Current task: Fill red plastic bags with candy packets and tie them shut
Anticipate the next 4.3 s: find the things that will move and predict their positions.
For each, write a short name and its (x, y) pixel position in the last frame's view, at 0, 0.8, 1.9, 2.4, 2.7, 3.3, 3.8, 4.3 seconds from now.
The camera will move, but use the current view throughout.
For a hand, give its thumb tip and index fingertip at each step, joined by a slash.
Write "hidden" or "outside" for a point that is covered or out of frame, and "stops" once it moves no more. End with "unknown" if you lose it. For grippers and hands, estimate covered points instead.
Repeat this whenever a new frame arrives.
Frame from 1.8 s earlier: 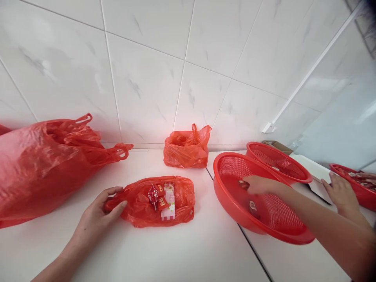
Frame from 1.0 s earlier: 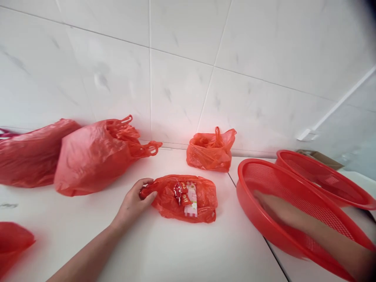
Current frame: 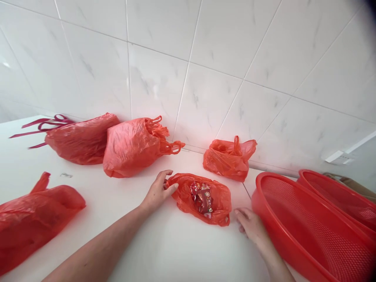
red plastic bag: (200, 199) (205, 199) (218, 188) (222, 189) (221, 193) (217, 200) (215, 199) (212, 199)
left hand: (176, 184)/(174, 175) (175, 182)/(173, 173) (181, 151)/(179, 149) (187, 148)/(185, 150) (219, 162)/(216, 157) (213, 179)/(218, 181) (203, 171)/(203, 175) (204, 174)/(203, 178)
right hand: (237, 209)/(235, 212) (239, 204)/(238, 208) (255, 154)/(256, 154) (258, 155)/(252, 156) (226, 167)/(222, 153) (219, 164)/(217, 175) (220, 172)/(210, 171) (217, 174)/(209, 170)

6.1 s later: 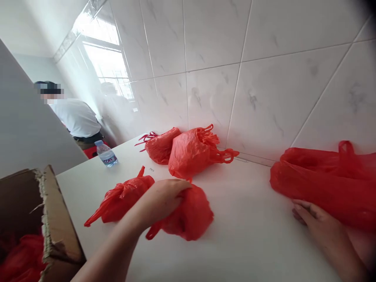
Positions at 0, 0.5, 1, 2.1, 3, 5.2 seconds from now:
red plastic bag: (187, 211) (145, 204) hidden (155, 178) stops
red plastic bag of spare bags: (326, 184) (326, 184) (326, 184) (277, 172) (261, 169) (255, 153)
left hand: (176, 197)/(191, 196) (132, 192)/(136, 179) unknown
right hand: (295, 206)/(292, 204) (294, 205)/(291, 202) (302, 201)/(297, 196) (260, 207)/(257, 204) (295, 194)/(303, 186) (311, 193)/(299, 191)

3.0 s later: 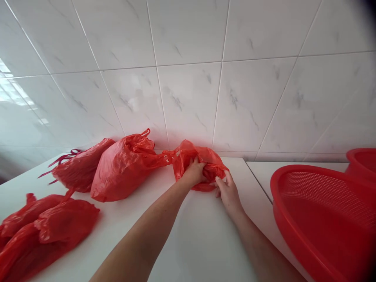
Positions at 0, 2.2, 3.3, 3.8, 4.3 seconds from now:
red plastic bag of spare bags: (197, 163) (189, 150) hidden (189, 152) (189, 152)
red plastic bag: hidden (232, 235) (224, 196) (221, 194) (196, 196)
crumpled red plastic bag: hidden (191, 185) (232, 163) (229, 165) (224, 164)
left hand: (208, 179)/(209, 163) (171, 172)/(180, 160) unknown
right hand: (217, 177)/(223, 168) (224, 172)/(220, 173) (246, 167)/(237, 162) (232, 171)/(232, 170) (239, 170)/(235, 169)

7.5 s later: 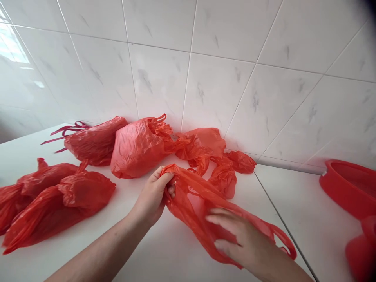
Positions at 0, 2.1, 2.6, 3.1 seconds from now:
red plastic bag: (211, 213) (213, 211) (221, 211) (234, 211)
handful of red and gold candy packets: hidden outside (375, 243) (359, 228)
left hand: (175, 171)/(170, 180) (184, 185)/(181, 185) (187, 189)/(185, 178) (201, 194)/(200, 182)

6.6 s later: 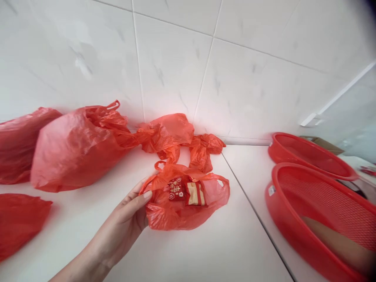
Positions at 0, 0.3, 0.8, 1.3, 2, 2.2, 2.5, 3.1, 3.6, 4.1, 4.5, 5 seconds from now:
red plastic bag: (183, 200) (180, 198) (181, 199) (183, 200) (176, 200) (179, 196) (177, 177) (165, 187) (179, 197) (177, 195) (178, 192) (179, 191)
small red and white candy packet: hidden hidden hidden (291, 188) (164, 201) (164, 201) hidden hidden hidden hidden hidden hidden
left hand: (153, 190)/(153, 171) (155, 189)/(152, 170) (154, 192)/(154, 172) (155, 192)/(154, 172) (145, 188)/(149, 168) (138, 178)/(139, 162) (108, 150)/(117, 147) (149, 151)/(144, 154) (171, 175)/(177, 169) (165, 168)/(167, 173) (167, 173)/(166, 176) (165, 175)/(167, 176)

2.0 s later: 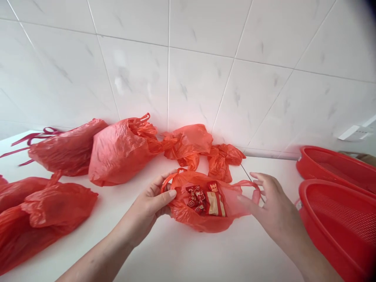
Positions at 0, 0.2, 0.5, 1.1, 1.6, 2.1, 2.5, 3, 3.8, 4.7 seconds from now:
red plastic bag: (203, 204) (203, 202) (204, 182) (198, 189) (207, 201) (205, 199) (205, 197) (205, 196) (206, 194) (218, 195)
left hand: (177, 189)/(177, 172) (171, 180)/(172, 166) (151, 154)/(157, 152) (187, 157)/(181, 159) (199, 180)/(204, 175) (195, 173)/(196, 177) (195, 178)/(194, 180) (192, 180)/(195, 181) (196, 248)/(201, 243) (222, 215)/(221, 190)
right hand: (241, 193)/(251, 176) (246, 195)/(251, 191) (269, 155)/(267, 157) (220, 152)/(210, 141) (205, 157)/(209, 173) (206, 175)/(205, 180) (208, 169)/(202, 171) (207, 170)/(196, 166) (215, 161)/(212, 159) (246, 139)/(236, 154)

